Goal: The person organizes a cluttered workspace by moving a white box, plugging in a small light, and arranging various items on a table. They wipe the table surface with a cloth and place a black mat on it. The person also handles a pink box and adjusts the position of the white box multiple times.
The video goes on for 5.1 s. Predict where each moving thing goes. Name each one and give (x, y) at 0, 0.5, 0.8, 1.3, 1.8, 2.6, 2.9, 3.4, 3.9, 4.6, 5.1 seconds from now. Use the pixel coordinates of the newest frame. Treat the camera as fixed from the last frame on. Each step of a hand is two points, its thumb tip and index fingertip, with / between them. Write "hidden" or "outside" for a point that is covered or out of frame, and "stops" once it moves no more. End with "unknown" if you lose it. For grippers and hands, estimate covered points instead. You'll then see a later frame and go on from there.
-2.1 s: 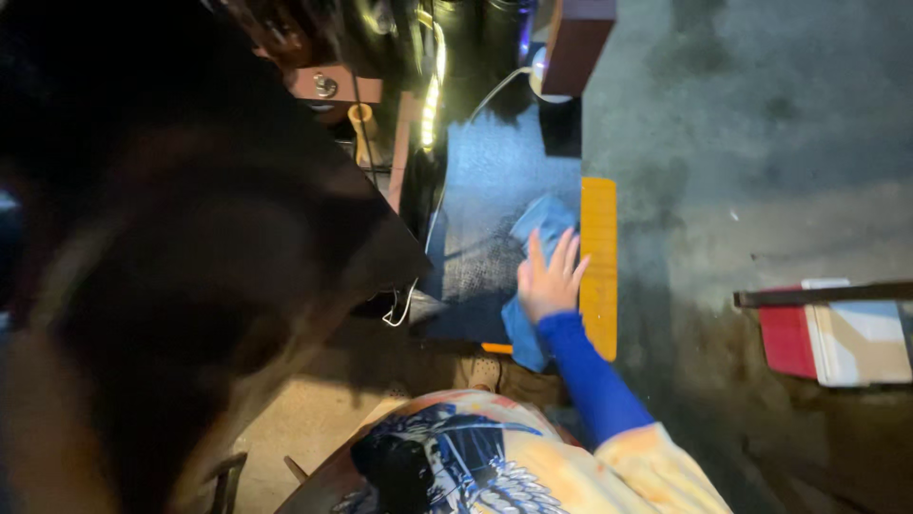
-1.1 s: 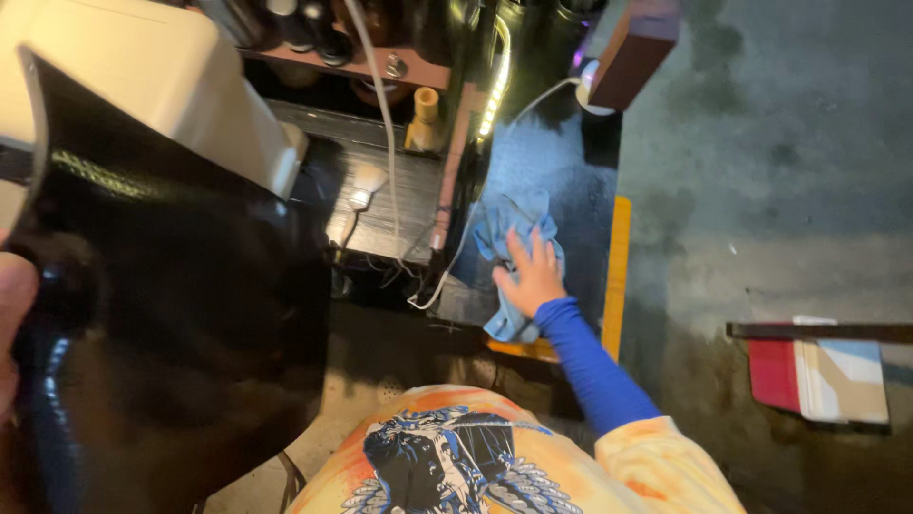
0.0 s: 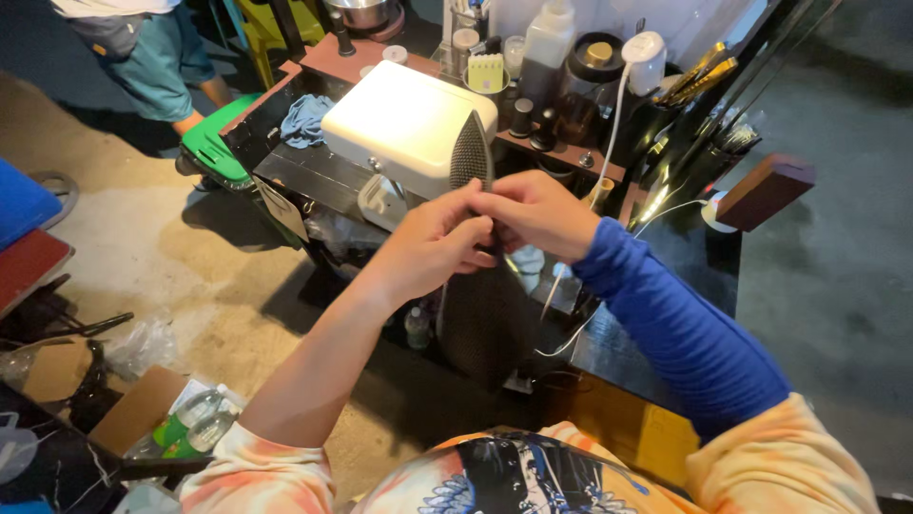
black rubber mat: (485, 293) (560, 211) (740, 324) (736, 361) (648, 350) (637, 357) (632, 356) (649, 361) (656, 364) (653, 364) (642, 354)
thin white cable: (585, 326) (585, 326) (585, 326) (585, 326) (585, 326) (585, 326) (585, 326) (585, 326) (624, 262) (656, 289) (624, 282)
left hand: (487, 222)/(492, 180) (454, 370)/(437, 361) (574, 374)/(575, 362) (630, 441)/(630, 436) (607, 441)/(603, 458) (573, 430)/(563, 454) (559, 408)/(543, 422) (627, 343)/(609, 314) (632, 320)/(597, 293) (654, 338)/(641, 324) (528, 400)/(525, 407)
right hand: (478, 195)/(482, 223) (665, 197)/(656, 176) (840, 176)/(810, 158) (825, 262)/(831, 251) (697, 260)/(702, 257) (680, 277)/(690, 273) (680, 282)/(692, 273) (675, 288)/(679, 276) (676, 290)/(674, 270) (683, 290)/(687, 268) (733, 331)/(730, 338)

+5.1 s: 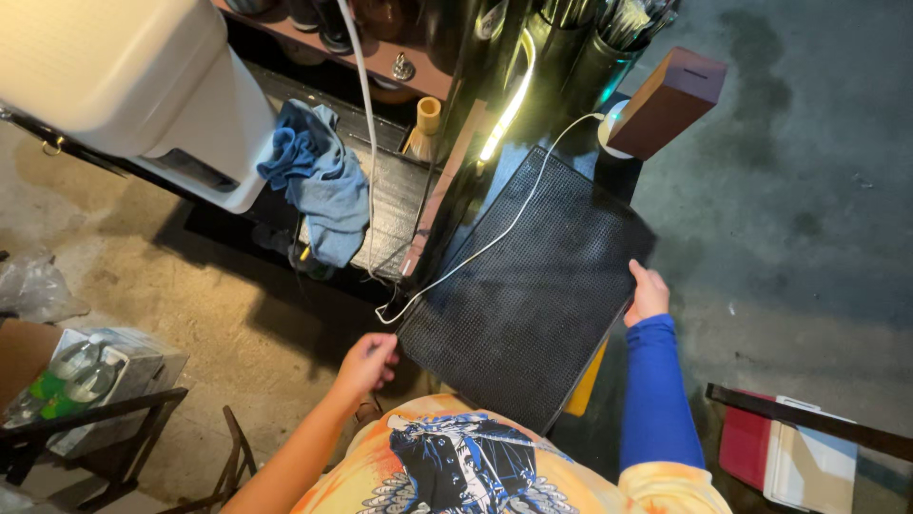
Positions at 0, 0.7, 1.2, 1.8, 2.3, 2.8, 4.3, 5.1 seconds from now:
black rubber mat: (525, 286) (521, 282) (521, 271) (512, 278) (519, 276) (518, 274) (509, 253) (508, 260)
thin white cable: (506, 228) (506, 228) (506, 228) (506, 228) (506, 228) (506, 228) (477, 189) (473, 204)
left hand: (391, 341)/(391, 347) (403, 329)/(400, 333) (403, 330)/(399, 335) (427, 360)/(434, 374) (429, 352)/(429, 374) (426, 352)/(428, 371) (412, 294)/(413, 283) (398, 290)/(394, 283)
right hand: (634, 256)/(633, 263) (631, 217)/(637, 218) (616, 201)/(626, 204) (556, 161)/(565, 140) (564, 153)/(571, 153) (557, 147)/(565, 147) (402, 338)/(404, 310) (397, 337)/(407, 297)

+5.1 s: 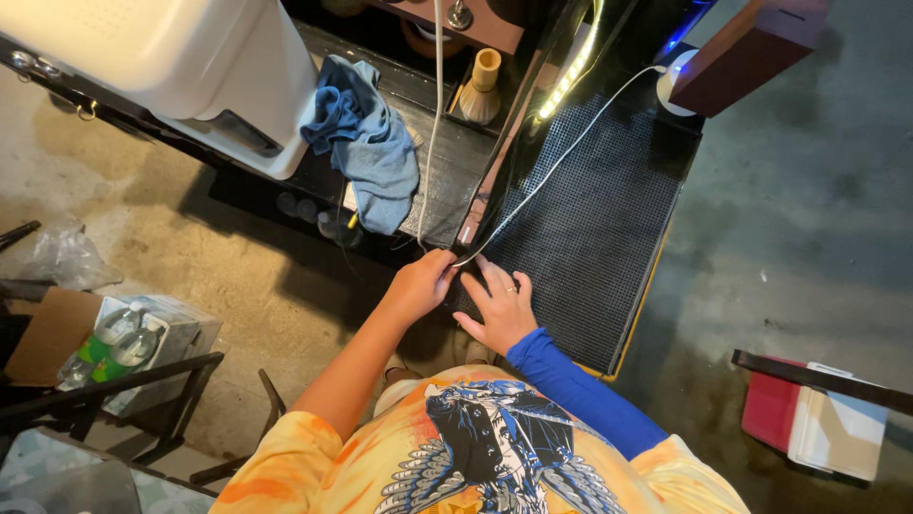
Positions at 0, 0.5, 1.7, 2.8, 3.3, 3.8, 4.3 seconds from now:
thin white cable: (545, 178) (549, 178) (421, 278) stops
left hand: (455, 270)/(451, 263) (453, 270)/(449, 263) (459, 271)/(454, 264) (454, 286)/(449, 274) (472, 298)/(462, 271) (503, 348)/(528, 305) (513, 354)/(533, 308)
right hand: (458, 317)/(467, 277) (453, 323)/(467, 263) (623, 304)/(633, 317) (622, 316)/(634, 303) (618, 317)/(647, 291) (556, 369)/(563, 319) (548, 345)/(565, 316)

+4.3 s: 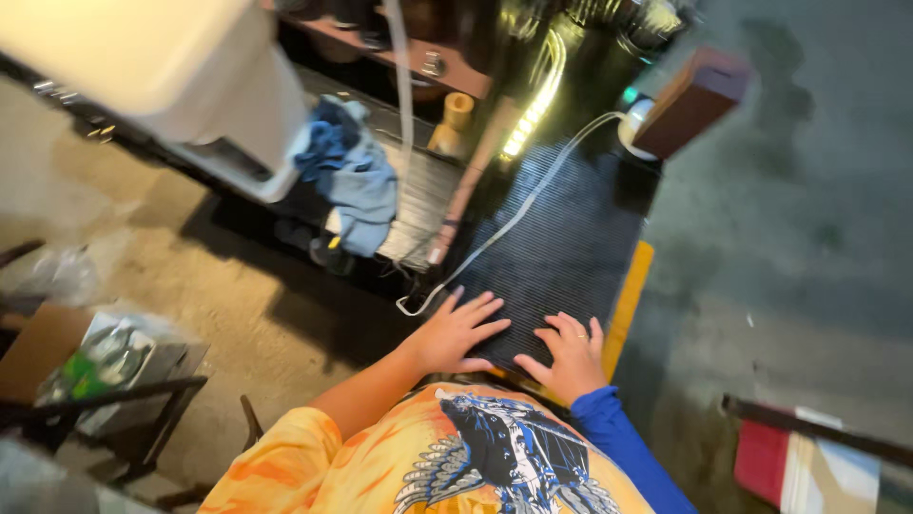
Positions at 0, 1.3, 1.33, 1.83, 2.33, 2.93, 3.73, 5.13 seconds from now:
blue cloth: (349, 171) (281, 56) (264, 74) (95, 123) (79, 53) stops
white boxy coffee machine: (164, 71) (164, 71) (164, 71) (164, 71) (216, 46) (201, 38) (219, 54) (104, 14)
black-handled brush with white bristles: hidden (252, 130) (252, 130) (252, 130) (252, 130) hidden hidden outside
left hand: (487, 365)/(507, 319) (197, 208)/(205, 187) (194, 213)/(200, 178) (80, 110)/(73, 84) outside outside (128, 74)/(136, 44) (169, 37)/(185, 52)
right hand: (521, 358)/(538, 330) (288, 104)/(285, 85) (260, 120)/(260, 101) (197, 168)/(200, 134) (298, 67)/(338, 58) (315, 4)/(315, 3) (449, 186)/(459, 183) (122, 90)/(119, 46)

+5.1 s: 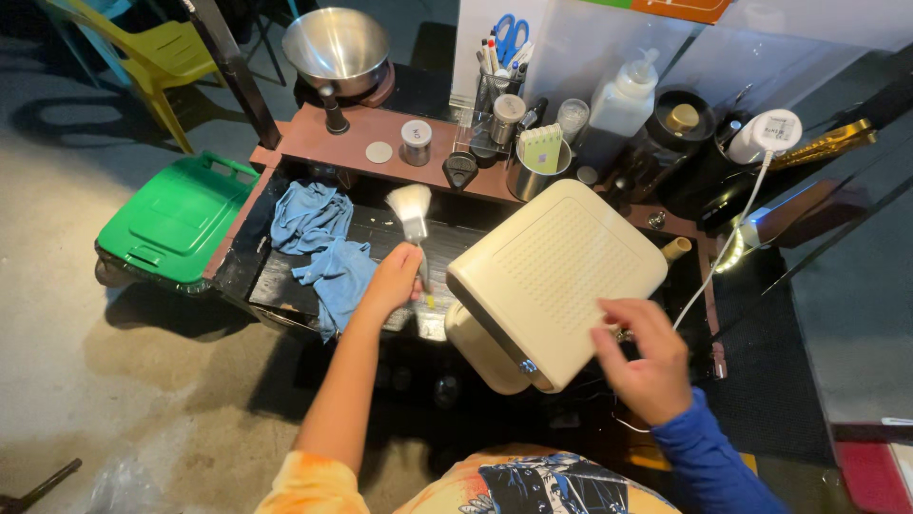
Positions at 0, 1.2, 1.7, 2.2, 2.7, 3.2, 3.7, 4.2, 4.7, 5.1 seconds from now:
white boxy coffee machine: (556, 283) (560, 283) (561, 278) (581, 284) (572, 283) (575, 273) (574, 272) (555, 282) (708, 331) outside
black-handled brush with white bristles: (415, 236) (417, 257) stops
black power cord: hidden hidden hidden (604, 383) (610, 355) (622, 344) (608, 338) hidden hidden hidden
left hand: (417, 256)/(422, 264) (448, 298)/(453, 310) (457, 237)/(472, 230) (491, 273)/(496, 247) (483, 273)/(493, 248) (479, 266)/(491, 244) (476, 270)/(489, 248) (490, 252)/(509, 222) (589, 291)/(564, 243) outside/(796, 344)
right hand: (595, 336)/(600, 308) (539, 362)/(529, 373) (513, 365)/(506, 379) (555, 386)/(558, 401) (600, 361)/(611, 371) (629, 346)/(633, 352) (615, 346)/(621, 346) (590, 314)/(596, 307) (787, 326)/(718, 299) outside

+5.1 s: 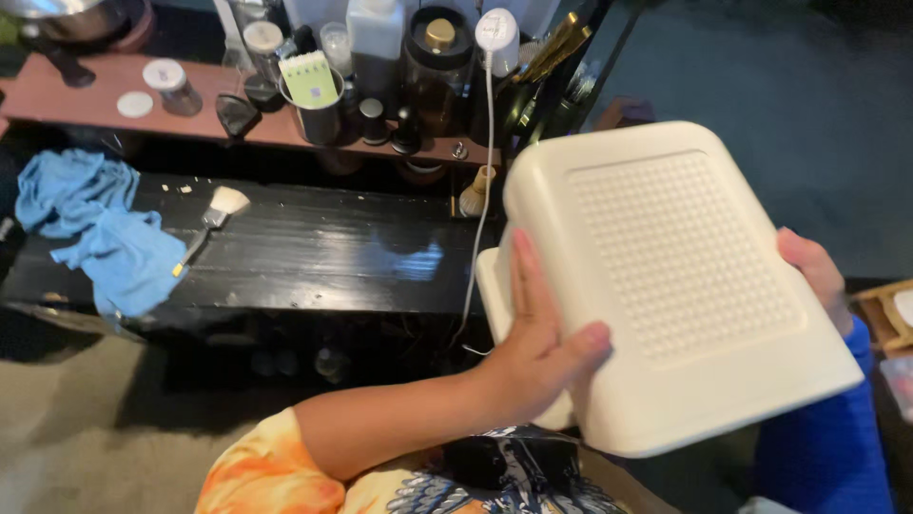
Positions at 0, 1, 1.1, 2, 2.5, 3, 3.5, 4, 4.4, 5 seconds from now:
white boxy coffee machine: (671, 286) (673, 217) (659, 218) (648, 227) (648, 219) (645, 220) (646, 227) (644, 226) (648, 225) (667, 228)
thin white cable: (448, 306) (448, 306) (448, 306) (524, 242) (516, 252) (519, 252) (519, 252) (519, 252) (527, 233) (579, 204)
black power cord: hidden (528, 231) (528, 231) (528, 231) (528, 231) (528, 258) (515, 270) (509, 271) (544, 243) (544, 243)
left hand: (603, 331)/(519, 234) (639, 241)/(590, 190) (629, 237)/(582, 187) (525, 314)/(520, 312) (514, 323)/(510, 318) (520, 300)/(503, 305) (476, 370)/(474, 349) (465, 347)/(455, 343) (506, 350)/(487, 344) (632, 229)/(591, 194)
right hand: (723, 183)/(637, 174) (747, 194)/(703, 192) (733, 197)/(692, 194) (728, 208)/(690, 204) (727, 202)/(687, 198) (724, 204)/(684, 200) (725, 209)/(684, 205) (724, 209)/(685, 209) (727, 209)/(685, 202) (739, 258)/(707, 239)

